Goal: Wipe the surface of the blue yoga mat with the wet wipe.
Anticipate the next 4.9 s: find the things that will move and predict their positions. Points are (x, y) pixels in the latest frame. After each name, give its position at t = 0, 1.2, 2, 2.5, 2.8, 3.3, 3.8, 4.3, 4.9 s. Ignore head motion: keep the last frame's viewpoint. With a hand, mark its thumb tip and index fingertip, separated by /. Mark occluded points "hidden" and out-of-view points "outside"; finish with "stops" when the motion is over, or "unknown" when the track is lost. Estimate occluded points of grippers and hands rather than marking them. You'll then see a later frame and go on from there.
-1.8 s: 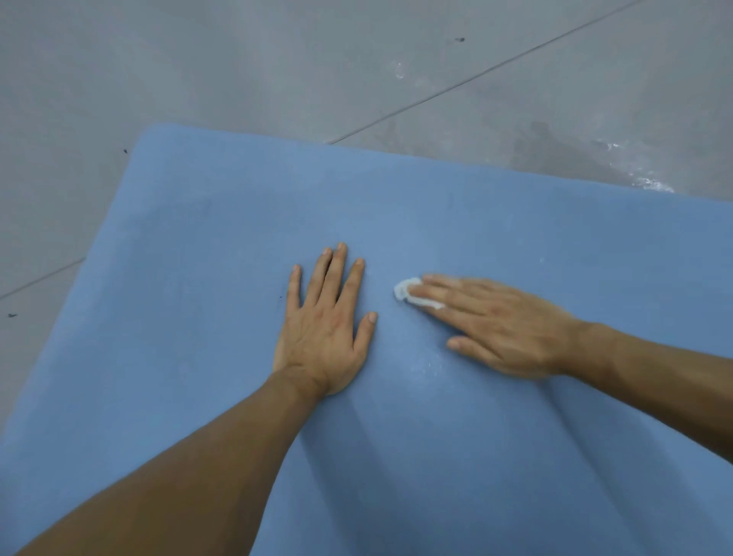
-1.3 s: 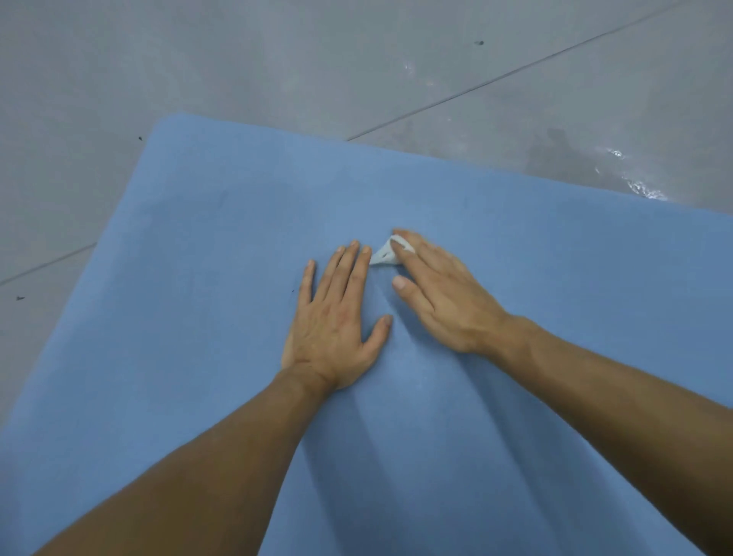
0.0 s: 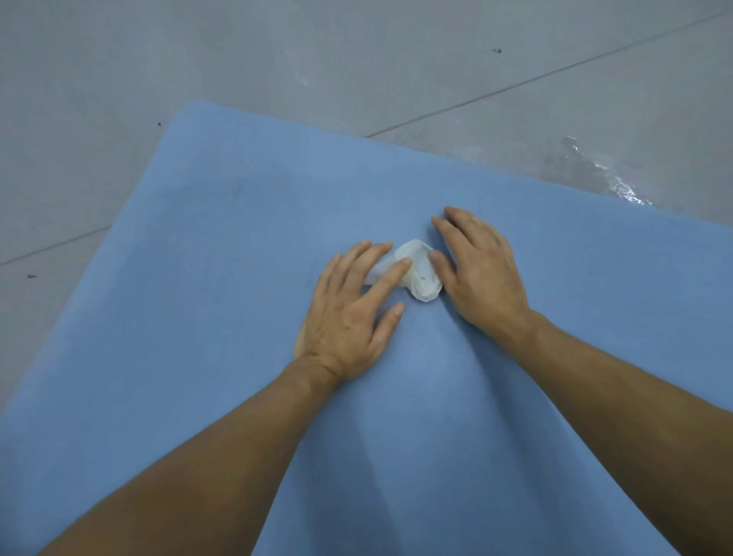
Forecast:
white wet wipe: (416, 269) (372, 303) (419, 312) (366, 205) (409, 270) (287, 206) (271, 200) (273, 204) (192, 153)
left hand: (393, 301)/(396, 259) (388, 367)/(379, 323) (431, 393)/(427, 327) (372, 241)/(346, 203) (428, 327)/(426, 276) (291, 236)/(279, 206) (277, 236)/(262, 188) (282, 244)/(265, 211) (200, 178)/(170, 156)
right hand: (440, 251)/(443, 223) (450, 248)/(451, 216) (449, 248)/(451, 214) (450, 247)/(450, 213) (451, 248)/(450, 214) (450, 248)/(449, 214) (400, 245)/(411, 210) (310, 224)/(321, 189) (311, 226)/(324, 187)

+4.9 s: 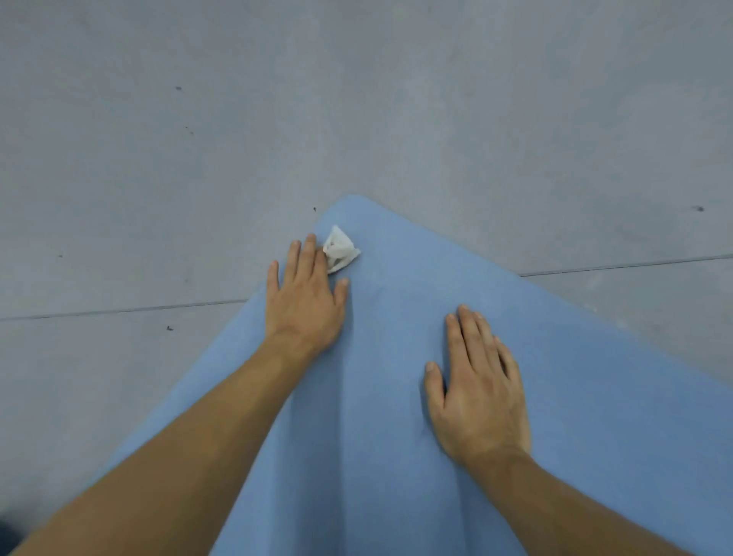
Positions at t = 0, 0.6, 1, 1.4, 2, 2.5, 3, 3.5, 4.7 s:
white wet wipe: (338, 250) (395, 303) (343, 216) (415, 300) (446, 243) (344, 199) (377, 284) (386, 238) (296, 305)
left hand: (339, 277)/(317, 246) (408, 369)/(409, 325) (367, 262)/(338, 222) (400, 352)/(406, 304) (443, 292)/(443, 246) (353, 238)/(339, 202) (362, 337)/(365, 295) (402, 277)/(394, 236) (295, 364)/(294, 315)
right hand: (438, 365)/(459, 320) (438, 363)/(460, 319) (437, 360)/(458, 315) (435, 360)/(457, 314) (435, 357)/(456, 310) (437, 355)/(458, 310) (437, 356)/(458, 310) (437, 354)/(458, 309) (438, 351)/(460, 303)

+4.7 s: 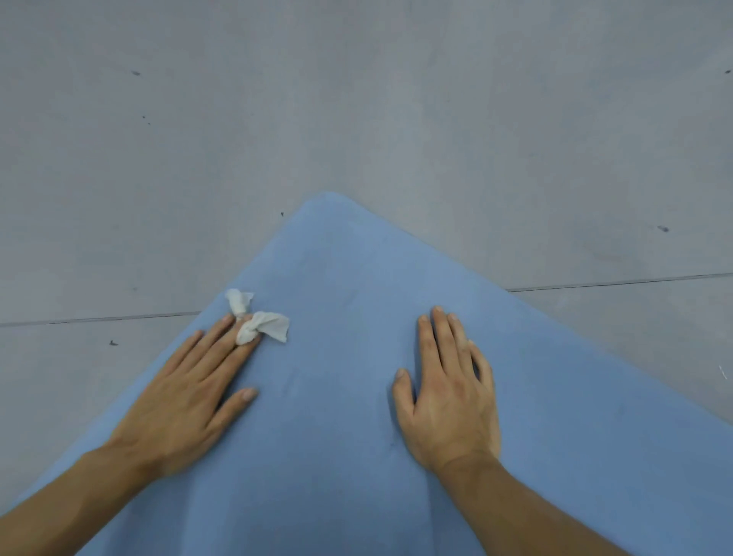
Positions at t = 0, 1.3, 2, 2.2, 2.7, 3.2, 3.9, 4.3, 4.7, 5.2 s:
white wet wipe: (257, 320) (397, 304) (363, 361) (364, 362) (387, 350) (472, 450) (522, 321) (485, 405) (530, 330) (501, 428)
left hand: (253, 385)/(255, 330) (393, 353)/(401, 305) (354, 436)/(364, 378) (354, 438)/(363, 378) (382, 421)/(387, 358) (454, 540)/(466, 463) (501, 374)/(508, 322) (452, 443)/(475, 396) (511, 383)/(513, 328) (480, 496)/(498, 435)
right hand: (408, 372)/(432, 320) (410, 363)/(431, 314) (413, 359)/(431, 310) (433, 398)/(449, 343) (513, 480)/(541, 416) (512, 478)/(543, 414) (511, 475)/(545, 414) (512, 474)/(543, 413) (514, 473)/(547, 413) (516, 475)/(551, 410)

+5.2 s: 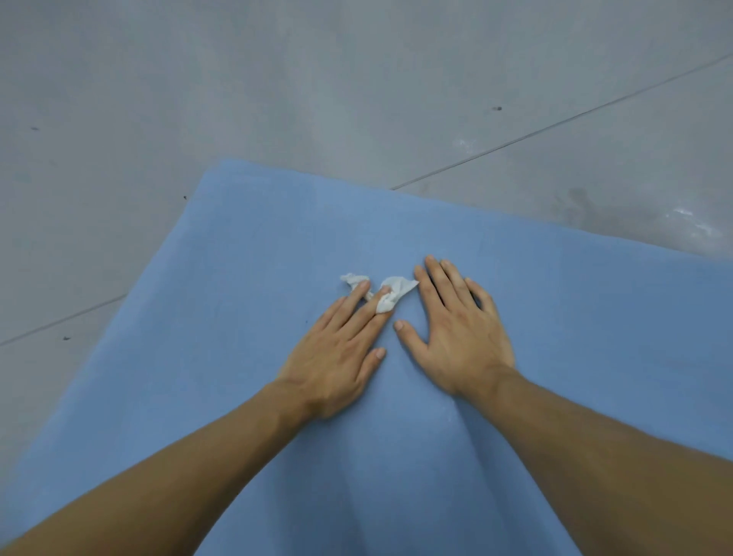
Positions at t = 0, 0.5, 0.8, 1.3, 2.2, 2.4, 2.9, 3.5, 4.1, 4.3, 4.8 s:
white wet wipe: (385, 290) (362, 214) (380, 302) (371, 223) (378, 256) (386, 232) (348, 356) (315, 362) (341, 257) (335, 292) (258, 373)
left hand: (381, 345)/(387, 297) (367, 250)/(355, 218) (367, 356)/(376, 304) (368, 260)/(364, 225) (362, 297)/(370, 255) (377, 279)/(381, 235) (318, 396)/(339, 346) (291, 425)/(306, 360) (331, 298)/(335, 252) (326, 343)/(330, 291) (255, 432)/(258, 374)

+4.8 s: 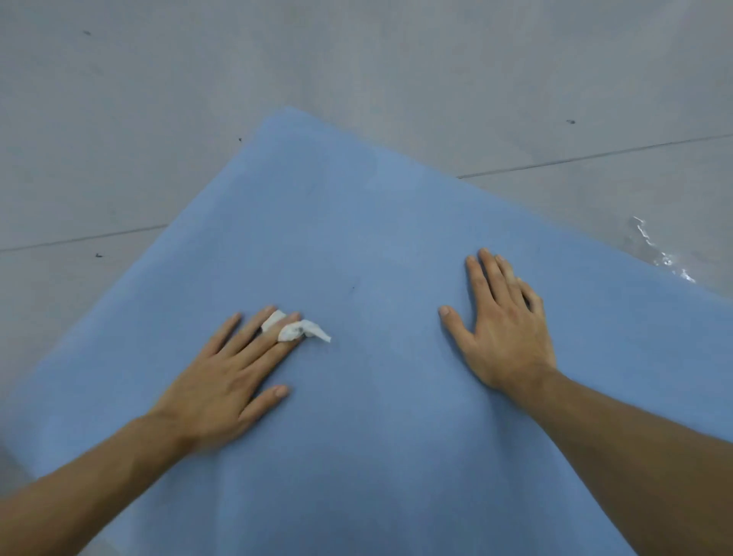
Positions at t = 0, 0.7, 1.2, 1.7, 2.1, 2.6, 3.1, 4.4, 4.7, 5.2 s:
white wet wipe: (297, 329) (286, 340) (141, 344) (126, 354) (200, 449) (58, 352) (123, 430) (153, 341) (223, 410) (170, 285)
left hand: (286, 386)/(296, 331) (281, 403)/(286, 344) (152, 403)/(147, 349) (153, 401)/(134, 350) (216, 531)/(207, 452) (95, 388)/(65, 357) (146, 489)/(128, 430) (163, 403)/(152, 349) (207, 479)/(214, 414) (176, 338)/(168, 295)
right hand: (450, 305)/(476, 258) (418, 309)/(451, 270) (253, 399)/(277, 342) stops

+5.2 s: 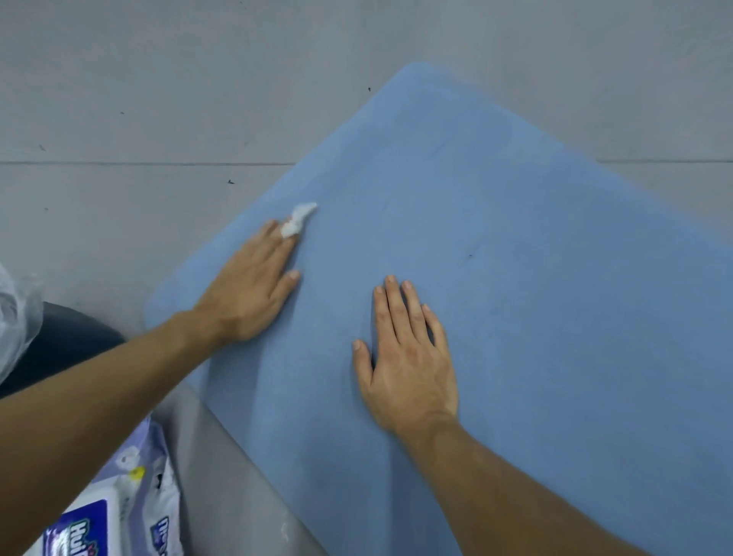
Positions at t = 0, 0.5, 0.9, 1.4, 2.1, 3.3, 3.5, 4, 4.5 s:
white wet wipe: (297, 220) (311, 238) (331, 195) (334, 237) (335, 301) (322, 273) (334, 179) (337, 280) (315, 317)
left hand: (298, 270)/(289, 229) (301, 282)/(304, 244) (323, 242)/(324, 199) (315, 282)/(328, 242) (317, 351)/(332, 303) (303, 315)/(316, 275) (323, 217)/(329, 187) (327, 336)/(333, 280) (312, 380)/(311, 319)
right hand: (365, 339)/(387, 288) (367, 339)/(388, 289) (367, 339)/(388, 289) (366, 339)/(389, 288) (366, 339)/(389, 287) (365, 339)/(388, 287) (365, 339)/(387, 288) (364, 339)/(387, 288) (380, 360)/(391, 302)

